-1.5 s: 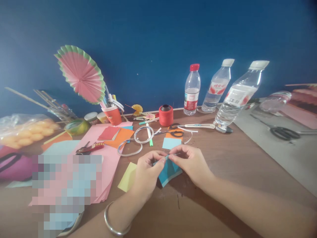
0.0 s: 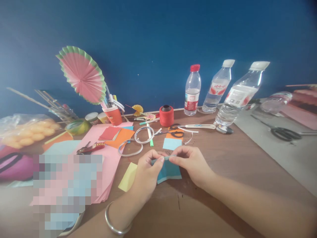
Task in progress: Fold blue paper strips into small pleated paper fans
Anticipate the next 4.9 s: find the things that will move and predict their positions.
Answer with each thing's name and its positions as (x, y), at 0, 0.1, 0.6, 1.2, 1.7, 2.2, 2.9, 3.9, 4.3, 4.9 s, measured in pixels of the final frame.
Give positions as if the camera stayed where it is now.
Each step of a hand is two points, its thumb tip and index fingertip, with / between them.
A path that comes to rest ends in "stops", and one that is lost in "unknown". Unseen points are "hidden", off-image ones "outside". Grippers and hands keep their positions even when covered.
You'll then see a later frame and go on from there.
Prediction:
blue paper with pale edges: (168, 169) (168, 169) (168, 165) (171, 168) (165, 157) (166, 158) stops
left hand: (163, 158)/(161, 162) (163, 157)/(161, 162) (163, 153)/(163, 157) (160, 152)/(159, 162) (155, 149)/(153, 148) (158, 151)/(151, 147) (158, 151)/(157, 146) (157, 151)/(157, 150) (161, 153)/(158, 149) (158, 151)/(158, 153)
right hand: (170, 159)/(173, 160) (170, 158)/(173, 160) (173, 152)/(171, 153) (173, 150)/(175, 156) (174, 151)/(172, 150) (174, 152)/(172, 145) (174, 148)/(172, 144) (177, 149)/(173, 149) (173, 151)/(171, 145) (172, 150)/(173, 150)

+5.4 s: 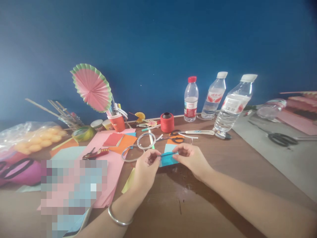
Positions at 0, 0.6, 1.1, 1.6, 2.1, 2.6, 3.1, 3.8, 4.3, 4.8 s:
left hand: (161, 158)/(160, 156) (161, 156)/(161, 157) (161, 156)/(159, 153) (161, 155)/(161, 156) (161, 156)/(161, 155) (160, 154)/(159, 156) (161, 155)/(160, 153) (160, 155)/(161, 158) (163, 161)/(166, 163) (162, 159)/(163, 159)
right hand: (174, 157)/(174, 153) (173, 154)/(174, 154) (173, 154)/(174, 153) (174, 153)/(173, 153) (173, 154)/(173, 154) (174, 153)/(172, 151) (174, 154)/(173, 150) (175, 154)/(175, 155) (171, 159)/(171, 163) (172, 158)/(171, 155)

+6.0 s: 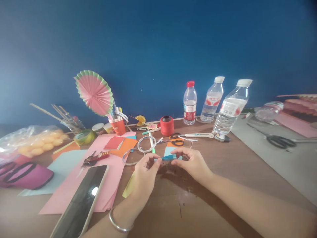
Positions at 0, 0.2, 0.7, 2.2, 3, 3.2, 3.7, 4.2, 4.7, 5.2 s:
blue paper with pale edges: (168, 158) (168, 158) (167, 157) (171, 170) (172, 168) (172, 167) (170, 165) (166, 161) (167, 163) (168, 164)
left hand: (160, 159)/(159, 159) (160, 159)/(159, 160) (160, 158)/(159, 160) (169, 167)/(171, 164) (167, 167)/(166, 169) (165, 165)/(164, 167) (165, 167)/(165, 165) (168, 166)/(165, 157) (169, 167)/(167, 165) (170, 166)/(169, 161)
right hand: (172, 162)/(172, 154) (173, 160)/(172, 153) (177, 155)/(172, 151) (175, 163)/(175, 165) (175, 174)/(169, 162) (170, 179)/(168, 158) (174, 168)/(168, 160) (175, 162)/(174, 159) (175, 166)/(175, 162) (173, 173)/(176, 168)

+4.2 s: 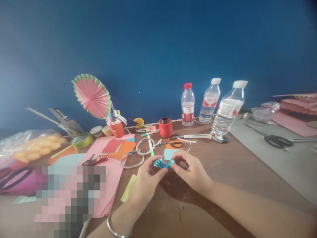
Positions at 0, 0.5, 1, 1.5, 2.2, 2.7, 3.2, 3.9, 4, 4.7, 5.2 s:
left hand: (167, 169)/(164, 159) (167, 170)/(166, 167) (169, 169)/(168, 164) (163, 169)/(161, 171) (166, 171)/(167, 173) (165, 172)/(168, 172) (165, 172)/(167, 172) (165, 172)/(168, 171) (165, 172)/(167, 170) (164, 172)/(166, 172) (164, 174)/(166, 175)
right hand: (174, 165)/(173, 162) (174, 169)/(173, 164) (172, 176)/(174, 171) (174, 167)/(173, 168) (175, 171)/(173, 175) (173, 171)/(171, 175) (172, 172)/(170, 174) (172, 171)/(169, 173) (172, 171)/(169, 172) (171, 172)/(167, 173) (172, 174)/(170, 173)

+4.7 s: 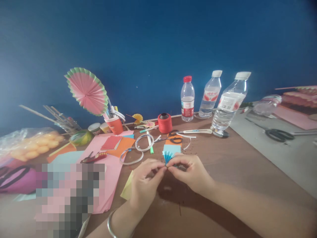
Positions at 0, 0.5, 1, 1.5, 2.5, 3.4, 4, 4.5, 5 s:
left hand: (163, 168)/(165, 168) (163, 170)/(165, 171) (163, 171)/(164, 173) (164, 171)/(163, 175) (161, 168)/(164, 162) (162, 168)/(163, 165) (164, 169)/(165, 169) (161, 168)/(164, 166) (160, 168)/(161, 166)
right hand: (170, 167)/(167, 169) (172, 170)/(169, 169) (170, 171)/(169, 150) (170, 172)/(167, 157) (172, 164)/(173, 158) (172, 168)/(167, 167) (171, 170)/(169, 170) (169, 172)/(165, 151) (173, 166)/(173, 164)

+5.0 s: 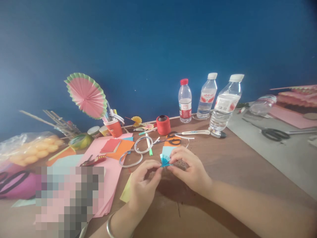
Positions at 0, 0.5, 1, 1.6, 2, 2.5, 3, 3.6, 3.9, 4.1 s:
blue paper with pale edges: (165, 161) (164, 161) (166, 163) (165, 164) (166, 163) (166, 164) (167, 167) (168, 168) stops
left hand: (159, 170)/(159, 168) (159, 169)/(160, 167) (159, 172)/(161, 170) (161, 170)/(164, 164) (161, 168)/(163, 165) (162, 170)/(163, 168) (164, 170)/(164, 170) (163, 170)/(166, 170) (164, 175)/(166, 175) (164, 172)/(165, 172)
right hand: (171, 167)/(171, 165) (170, 164)/(170, 165) (170, 165)/(173, 161) (169, 164)/(166, 161) (169, 168)/(166, 159) (167, 169)/(165, 161) (169, 168)/(169, 167) (168, 172)/(169, 169) (168, 181)/(163, 169) (169, 174)/(167, 170)

